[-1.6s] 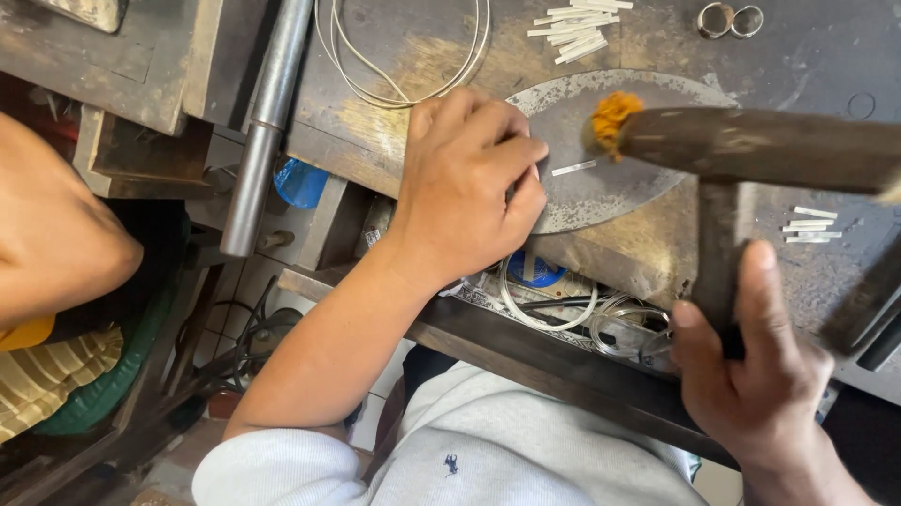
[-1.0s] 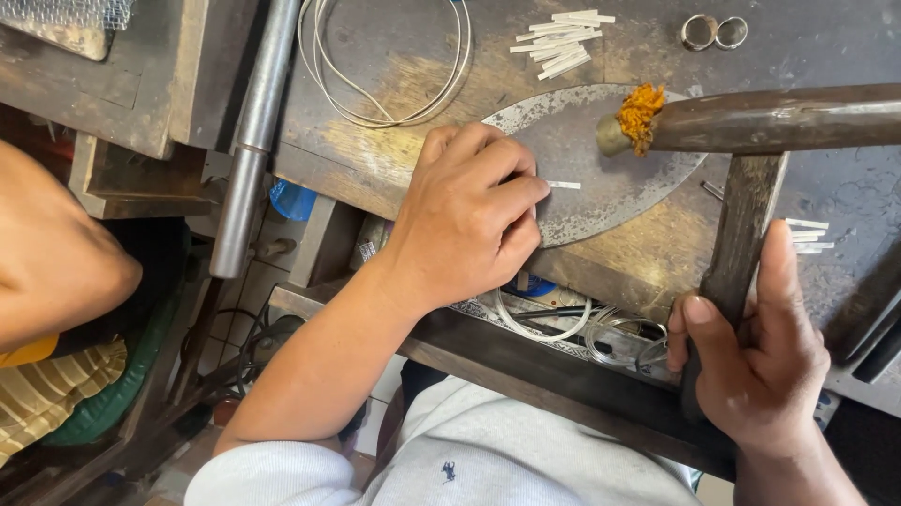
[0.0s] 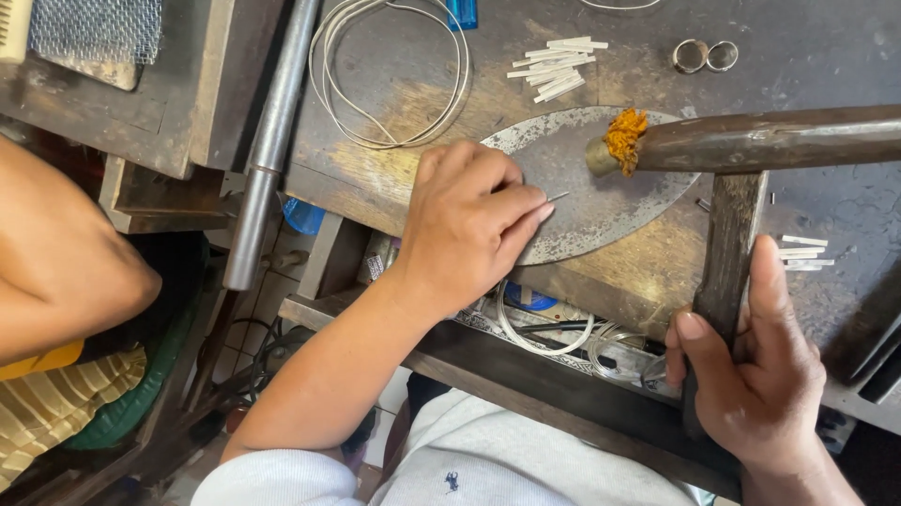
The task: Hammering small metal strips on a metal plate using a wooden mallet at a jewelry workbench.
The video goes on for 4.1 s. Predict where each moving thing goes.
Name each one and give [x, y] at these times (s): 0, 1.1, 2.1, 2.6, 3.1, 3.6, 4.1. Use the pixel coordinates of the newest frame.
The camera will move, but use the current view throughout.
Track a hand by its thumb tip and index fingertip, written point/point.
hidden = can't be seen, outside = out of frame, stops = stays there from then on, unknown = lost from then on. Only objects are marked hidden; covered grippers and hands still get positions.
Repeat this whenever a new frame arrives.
wooden mallet with orange cloth band: [742, 152] [627, 183] [783, 170] [797, 152] [809, 150] stops
small flat silver strip: [555, 197] [530, 200] [555, 198] hidden hidden hidden hidden
left hand: [554, 209]/[540, 204] [483, 162]/[484, 169] [566, 251]/[544, 203] [586, 233]/[574, 236] [566, 75]/[631, 40] [528, 85]/[576, 39] [549, 81]/[583, 51]
right hand: [693, 323]/[772, 249] [645, 323]/[676, 268] [722, 328]/[803, 265] [730, 329]/[826, 258] [740, 336]/[831, 258] [735, 332]/[827, 256] [736, 330]/[832, 255]

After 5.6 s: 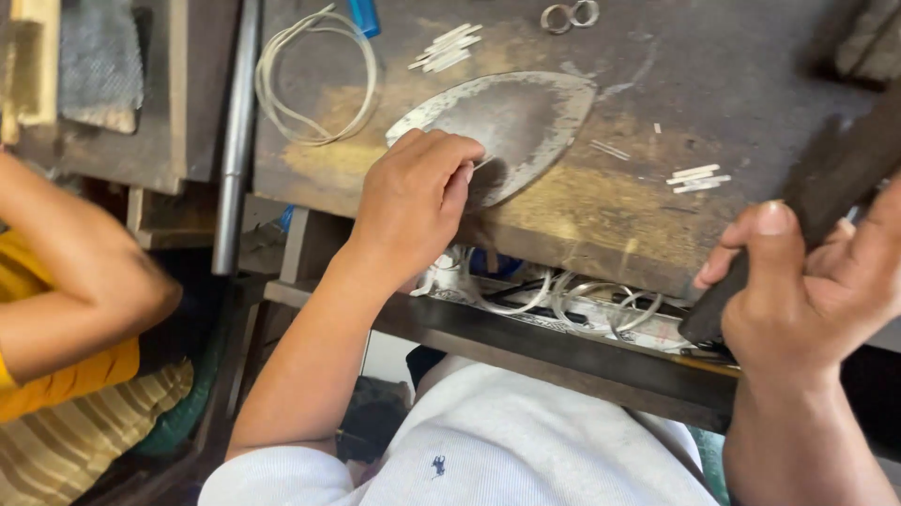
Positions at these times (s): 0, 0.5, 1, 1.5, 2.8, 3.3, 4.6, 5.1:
wooden mallet with orange cloth band: [866, 148] [703, 70] [632, 170] [625, 159] [531, 170] [499, 166] [512, 156] [514, 166]
small flat silver strip: [477, 163] [448, 162] [453, 176] [433, 161] [436, 172] stops
left hand: [457, 169]/[475, 165] [435, 188]/[435, 173] [437, 195]/[438, 192] [402, 171]/[407, 166] [372, 153]/[381, 162] [398, 179]/[398, 184] [383, 165]/[396, 171] [379, 165]/[393, 171]
right hand: [776, 202]/outside [640, 257]/[708, 159] [613, 318]/[615, 270] [598, 311]/[642, 244] [548, 296]/[565, 249] [529, 299]/[541, 240] [542, 290]/[553, 235] [542, 300]/[556, 243]

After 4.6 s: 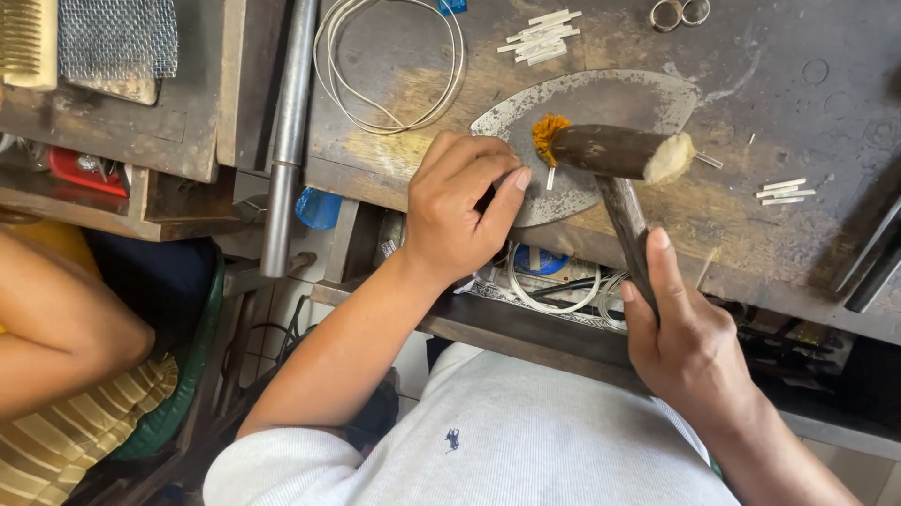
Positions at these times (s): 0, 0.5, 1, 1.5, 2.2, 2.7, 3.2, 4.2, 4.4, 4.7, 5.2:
wooden mallet with orange cloth band: [611, 157] [615, 169] [616, 187] [748, 155] [700, 160] [669, 150] [632, 150] [624, 154] [650, 157] [705, 122] [669, 46]
small flat silver strip: [550, 176] [550, 176] [551, 173] [552, 169] [565, 161] [558, 153] [558, 153] [558, 153] [558, 153] [580, 172] [602, 241]
left hand: [524, 169]/[522, 174] [518, 168]/[517, 173] [515, 163]/[515, 167] [562, 225]/[555, 209] [552, 205]/[551, 186] [541, 182]/[534, 175] [528, 173]/[524, 178] [537, 175]/[531, 168] [539, 178]/[535, 165] [577, 224]/[554, 181] [585, 241]/[572, 242]
right hand: [629, 295]/[663, 244] [631, 305]/[668, 252] [636, 317]/[673, 268] [698, 311]/[774, 260] [678, 310]/[737, 259] [670, 298]/[717, 249] [644, 296]/[685, 242] [643, 299]/[677, 241] [656, 300]/[700, 250] [680, 295]/[743, 235] [613, 244]/[694, 140]

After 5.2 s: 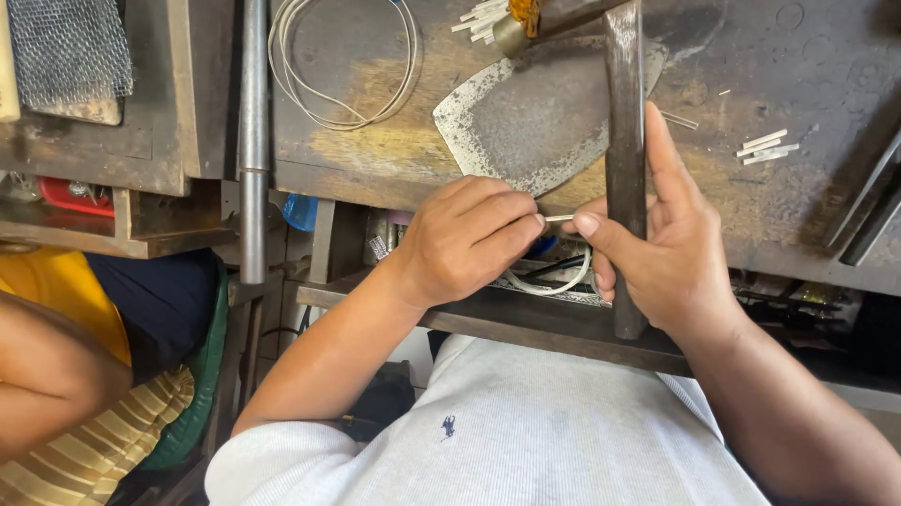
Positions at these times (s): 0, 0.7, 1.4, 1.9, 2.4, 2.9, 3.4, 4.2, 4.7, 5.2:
wooden mallet with orange cloth band: [612, 7] outside [598, 116] [633, 115] [599, 106] [502, 58] [484, 99] [541, 55] [596, 1] [608, 127]
small flat silver strip: [559, 218] [561, 225] [518, 138] [526, 138] [521, 138] [548, 207] [556, 208] [569, 211] [526, 160] [512, 138]
left hand: [542, 220]/[532, 221] [542, 229]/[535, 237] [507, 138]/[497, 165] [497, 140]/[494, 166] [503, 139]/[497, 158] [538, 208]/[541, 215] [545, 208]/[536, 225] [547, 211]/[549, 218] [508, 166]/[513, 175] [484, 141]/[477, 170]
right hand: [579, 220]/[652, 103] [586, 223]/[675, 110] [650, 270]/[674, 210] [663, 268]/[704, 218] [648, 263]/[674, 200] [552, 232]/[593, 175] [553, 225]/[588, 188] [576, 216]/[640, 168] [605, 212]/[680, 144] [646, 267]/[679, 215]

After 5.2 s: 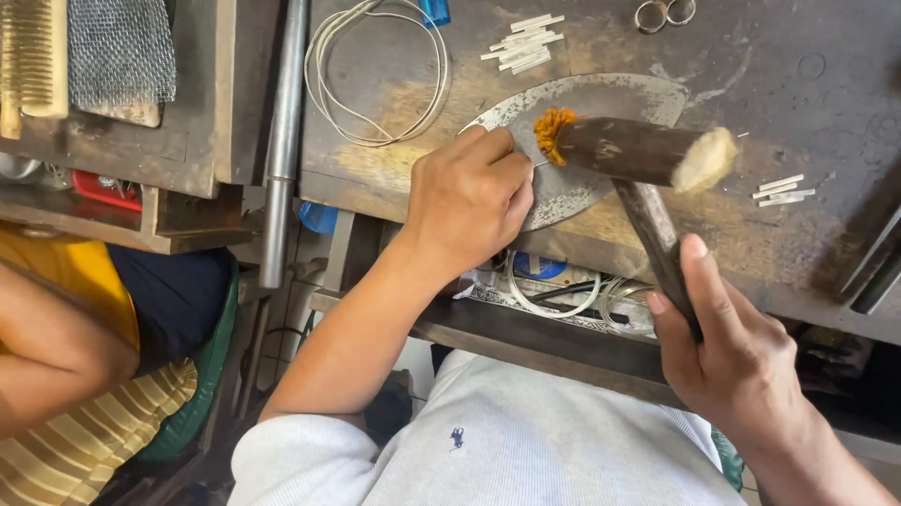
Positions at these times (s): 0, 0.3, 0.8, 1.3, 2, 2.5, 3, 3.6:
wooden mallet with orange cloth band: [633, 159] [604, 160] [582, 165] [623, 177] [643, 131] [753, 86] [659, 105] [598, 158]
small flat silver strip: [541, 164] [538, 167] [538, 166] [538, 164] [528, 160] [575, 150] [533, 163] hidden
left hand: [512, 165]/[503, 193] [522, 167]/[505, 193] [524, 163]/[511, 184] [526, 158]/[520, 170] [512, 155]/[516, 161] [552, 156]/[548, 175] [496, 159]/[506, 173] [470, 142]/[481, 155]
right hand: [662, 298]/[700, 250] [651, 301]/[677, 247] [645, 302]/[672, 245] [653, 327]/[707, 278] [669, 310]/[720, 244] [702, 275]/[736, 191] [675, 283]/[726, 212] [638, 302]/[666, 242]

